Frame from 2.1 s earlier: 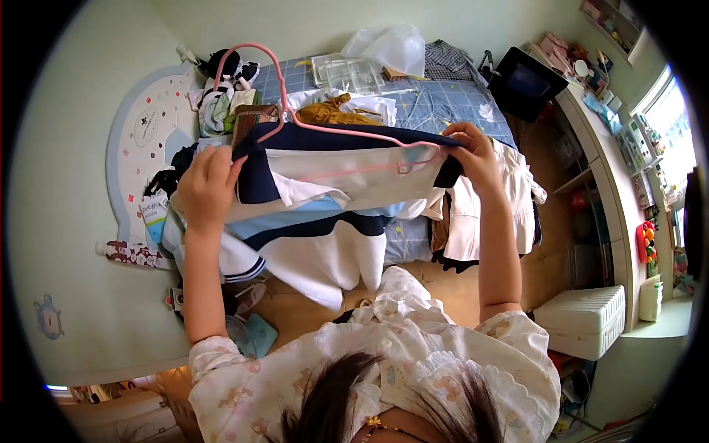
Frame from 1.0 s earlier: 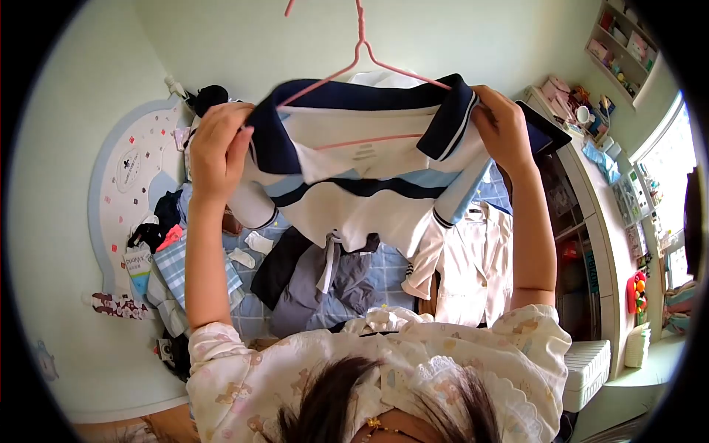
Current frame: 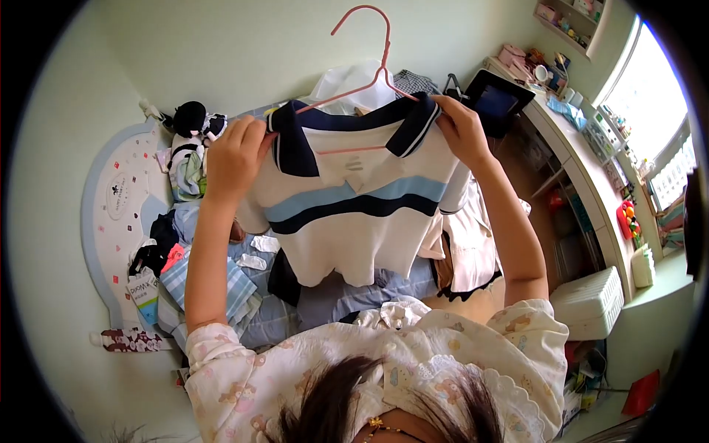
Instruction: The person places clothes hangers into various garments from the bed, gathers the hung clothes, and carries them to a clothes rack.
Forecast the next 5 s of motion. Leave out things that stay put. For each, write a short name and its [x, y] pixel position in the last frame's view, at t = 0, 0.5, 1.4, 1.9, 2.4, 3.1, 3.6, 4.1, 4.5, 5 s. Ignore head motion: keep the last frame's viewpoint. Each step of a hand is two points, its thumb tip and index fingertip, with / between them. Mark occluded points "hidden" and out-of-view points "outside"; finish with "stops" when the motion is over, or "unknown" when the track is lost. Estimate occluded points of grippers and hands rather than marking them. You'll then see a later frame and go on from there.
white polo shirt with blue stripes: [352, 202] [397, 233] [498, 217] [478, 212] stops
pink hanger: [374, 94] [441, 164] [494, 160] [455, 163] stops
black and gray jacket: [332, 293] [332, 293] [332, 293] [332, 293] [332, 293] [308, 218] [310, 213] [300, 223] [324, 144] [380, 104]
left hand: [270, 134]/[259, 128] [344, 206]/[338, 193] [485, 165]/[487, 163] [438, 239]/[438, 228] [357, 298]/[344, 284] [318, 227]/[309, 221] [314, 242]/[315, 235] [284, 268]/[289, 260] [245, 201]/[243, 191] [250, 104]/[246, 97]
right hand: [439, 116]/[430, 99] [515, 196]/[513, 189] [540, 149]/[539, 145] [474, 216]/[469, 212] [408, 253]/[406, 254] [334, 226]/[333, 220] [376, 246]/[374, 231] [351, 239]/[349, 223] [397, 124]/[384, 109] [473, 54]/[471, 43]

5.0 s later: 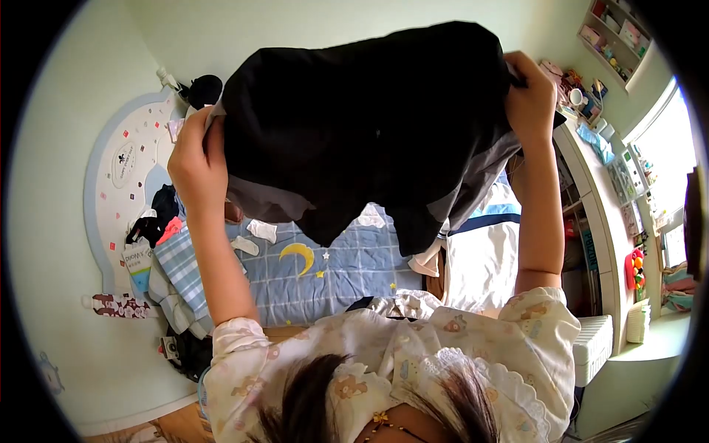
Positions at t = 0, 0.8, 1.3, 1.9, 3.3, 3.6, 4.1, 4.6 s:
black and gray jacket: [366, 127] [364, 219] [366, 194] [362, 209] [374, 212] [376, 223] [409, 230] [406, 241]
light blue hanger: [418, 155] [418, 155] [418, 155] [420, 159] [399, 192] [403, 201] [414, 214] [415, 221]
left hand: [216, 119]/[211, 111] [282, 204]/[276, 199] [325, 153]/[321, 156] [340, 168]/[331, 163] [334, 159]/[327, 163] [353, 173]/[346, 173] [407, 213]/[397, 194] [376, 240]/[365, 237]
right hand: [500, 74]/[500, 59] [454, 191]/[452, 183] [409, 159]/[408, 156] [412, 181]/[414, 185] [456, 204]/[464, 215] [456, 213]/[466, 223] [446, 230]/[452, 238] [466, 207]/[463, 197]

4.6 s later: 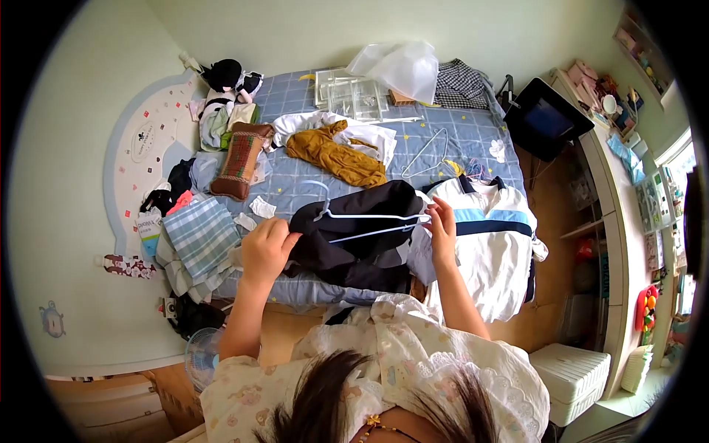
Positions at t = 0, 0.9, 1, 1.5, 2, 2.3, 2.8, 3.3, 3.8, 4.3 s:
black and gray jacket: [354, 238] [305, 312] [300, 321] [291, 366] [285, 428] [275, 417] [254, 397] [238, 401] [268, 407] [322, 407]
light blue hanger: [354, 219] [273, 300] [271, 308] [262, 344] [284, 397] [230, 362] [192, 326] [206, 328] [295, 345] [377, 416]
left hand: [298, 234]/[283, 231] [231, 300]/[219, 298] [224, 301]/[212, 301] [234, 330]/[222, 329] [252, 377]/[238, 378] [212, 358]/[211, 349] [156, 350]/[153, 345] [160, 346]/[147, 338] [185, 325]/[172, 320] [257, 366]/[244, 364]
right hand: [432, 210]/[433, 199] [409, 267]/[403, 249] [407, 276]/[402, 259] [376, 347]/[376, 322] outside outside/[355, 437] [384, 440]/outside [317, 408]/[317, 413] [341, 416]/[352, 416] [450, 416]/[456, 419]

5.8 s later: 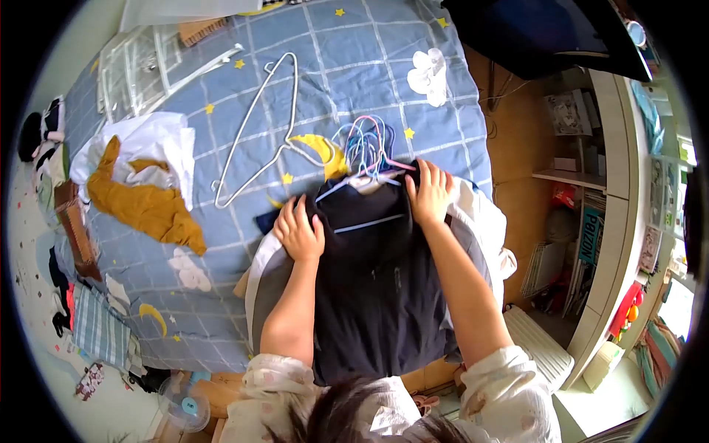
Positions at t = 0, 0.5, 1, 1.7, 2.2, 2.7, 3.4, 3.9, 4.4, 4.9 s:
white polo shirt with blue stripes: [479, 221] [479, 221] [479, 221] [341, 263] [327, 338] [336, 438] outside outside outside outside
pink hanger: [379, 158] [379, 158] [379, 158] [379, 322] [390, 419] outside outside outside outside outside
black and gray jacket: [371, 282] [367, 263] [373, 276] [337, 351] [298, 441] outside outside outside outside outside
light blue hanger: [363, 186] [359, 180] [364, 179] [367, 339] outside outside outside outside outside outside
cream blazer: hidden hidden hidden [352, 222] [360, 387] outside outside outside outside outside
left hand: [316, 214]/[302, 196] [314, 211]/[302, 193] [312, 213]/[301, 196] [400, 321]/[404, 324] outside/[416, 442] outside outside outside outside outside
right hand: [406, 178]/[422, 158] [396, 184]/[406, 161] [399, 182]/[407, 164] [397, 190]/[399, 179] [438, 389]/[448, 386] outside outside outside outside outside

